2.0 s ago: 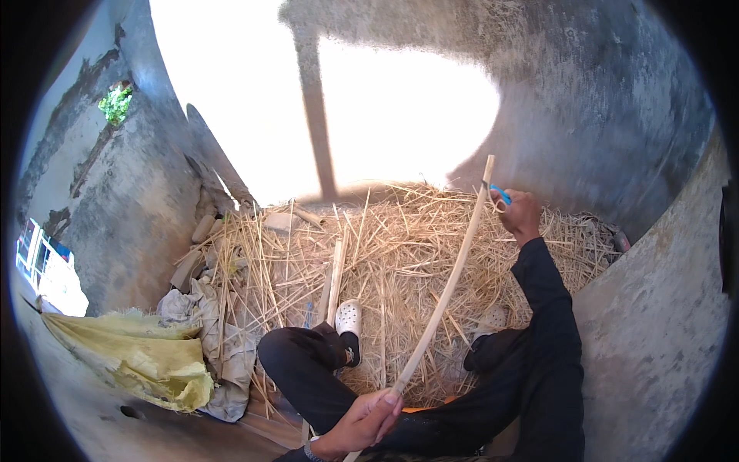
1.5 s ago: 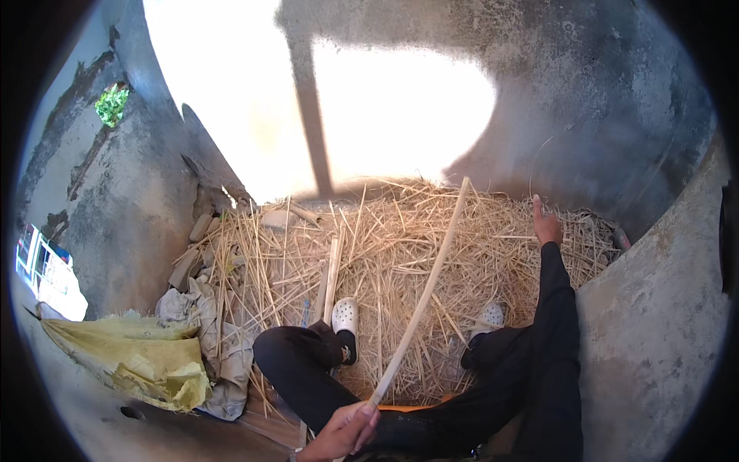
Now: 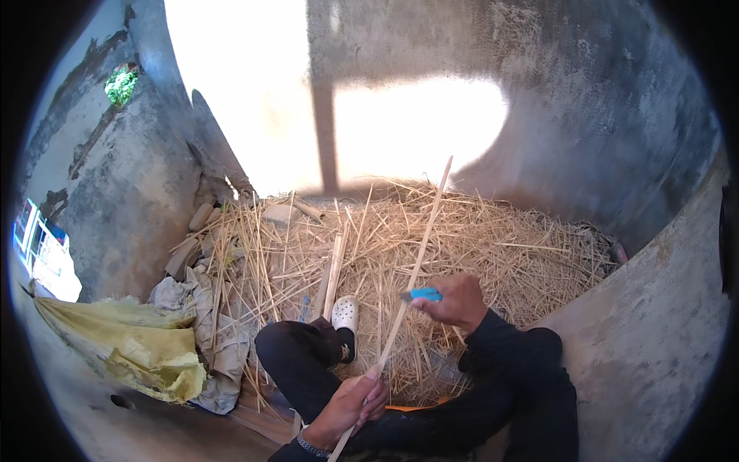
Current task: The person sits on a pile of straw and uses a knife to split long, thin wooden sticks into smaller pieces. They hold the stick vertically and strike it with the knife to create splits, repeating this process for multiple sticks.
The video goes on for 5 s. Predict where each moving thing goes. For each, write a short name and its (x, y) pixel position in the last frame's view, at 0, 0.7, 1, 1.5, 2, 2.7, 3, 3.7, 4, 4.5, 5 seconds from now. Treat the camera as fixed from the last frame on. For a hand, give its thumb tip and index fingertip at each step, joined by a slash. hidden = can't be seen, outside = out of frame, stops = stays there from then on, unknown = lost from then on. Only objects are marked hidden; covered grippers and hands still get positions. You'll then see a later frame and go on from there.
long thin bamboo strip: (410, 288) (464, 296) (445, 296) (396, 275) (421, 294) (401, 285) (411, 292) (468, 299) (407, 278) (416, 286) (407, 280)
blue utility knife: (423, 295) (510, 202) (535, 218) (403, 330) (453, 249) (415, 304) (430, 280) (537, 212) (415, 310) (448, 250) (413, 310)
left hand: (371, 370)/(371, 401) (401, 394)/(393, 423) (391, 396)/(385, 421) (365, 358)/(379, 365) (381, 376)/(390, 382) (373, 365)/(383, 376) (377, 375)/(385, 386) (397, 408)/(404, 415) (377, 358)/(386, 369) (382, 368)/(389, 378) (376, 367)/(384, 377)
right hand: (414, 296)/(441, 294) (498, 202)/(515, 214) (526, 204)/(532, 224) (397, 337)/(429, 317) (425, 276)/(447, 280) (404, 315)/(439, 302) (423, 283)/(450, 285) (521, 195)/(529, 223) (414, 310)/(443, 299) (428, 271)/(454, 275) (408, 312)/(437, 304)

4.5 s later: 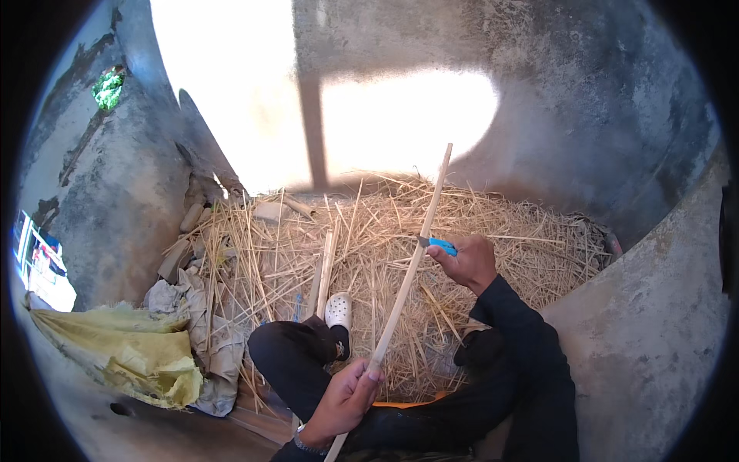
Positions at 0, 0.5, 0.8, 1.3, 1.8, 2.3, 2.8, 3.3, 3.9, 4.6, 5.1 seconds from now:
long thin bamboo strip: (406, 284) (397, 278) (410, 282) (439, 291) (392, 273) (404, 282) (413, 284) (398, 274) (425, 291) (392, 275) (411, 284)
blue utility knife: (439, 245) (405, 307) (443, 237) (489, 200) (395, 319) (432, 245) (442, 238) (415, 280) (467, 213) (404, 305) (433, 258)
left hand: (375, 368)/(383, 378) (369, 368)/(378, 378) (377, 371)/(383, 384) (387, 396)/(392, 408) (367, 359)/(377, 365) (372, 367)/(381, 374) (375, 371)/(384, 379) (371, 361)/(378, 371) (383, 389)/(390, 397) (358, 361)/(374, 376) (373, 377)/(383, 394)
right hand: (418, 268)/(446, 270) (399, 310)/(429, 301) (425, 255)/(456, 259) (481, 193)/(496, 215) (396, 318)/(430, 304) (413, 269)/(441, 273) (419, 269)/(451, 273) (403, 294)/(437, 282) (463, 211)/(479, 225) (399, 308)/(428, 296) (425, 261)/(444, 266)

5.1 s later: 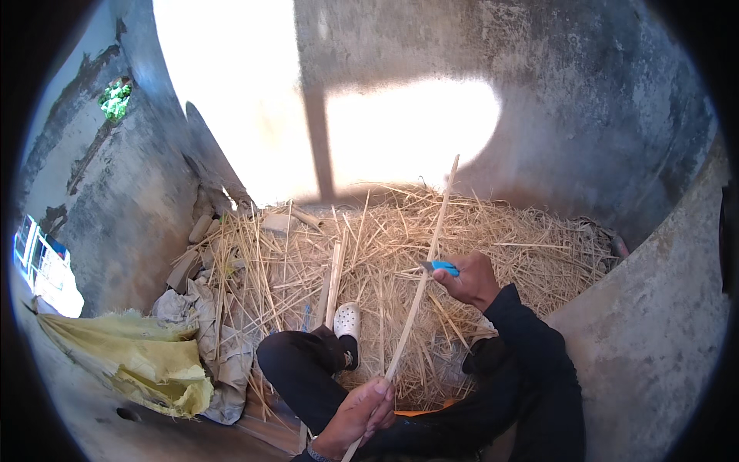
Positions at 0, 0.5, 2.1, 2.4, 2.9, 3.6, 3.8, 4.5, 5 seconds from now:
long thin bamboo strip: (419, 292) (444, 295) (421, 285) (433, 284) (505, 312) (414, 278) (412, 274) (423, 282) (455, 297)
blue utility knife: (441, 267) (485, 209) (437, 284) (469, 229) (456, 247) (436, 274) (429, 281) (434, 290) (496, 206)
left hand: (382, 384)/(392, 400) (397, 400)/(402, 417) (386, 386)/(391, 396) (392, 393)/(396, 403) (414, 424)/(415, 428) (384, 364)/(396, 354) (383, 365)/(394, 355) (390, 383)/(401, 371) (403, 410)/(411, 402)
right hand: (433, 270)/(452, 275) (473, 215)/(492, 225) (429, 291)/(457, 285) (461, 232)/(481, 240) (537, 191)/(536, 217) (419, 298)/(451, 292) (418, 293)/(450, 290) (429, 289)/(456, 287) (490, 203)/(502, 216)

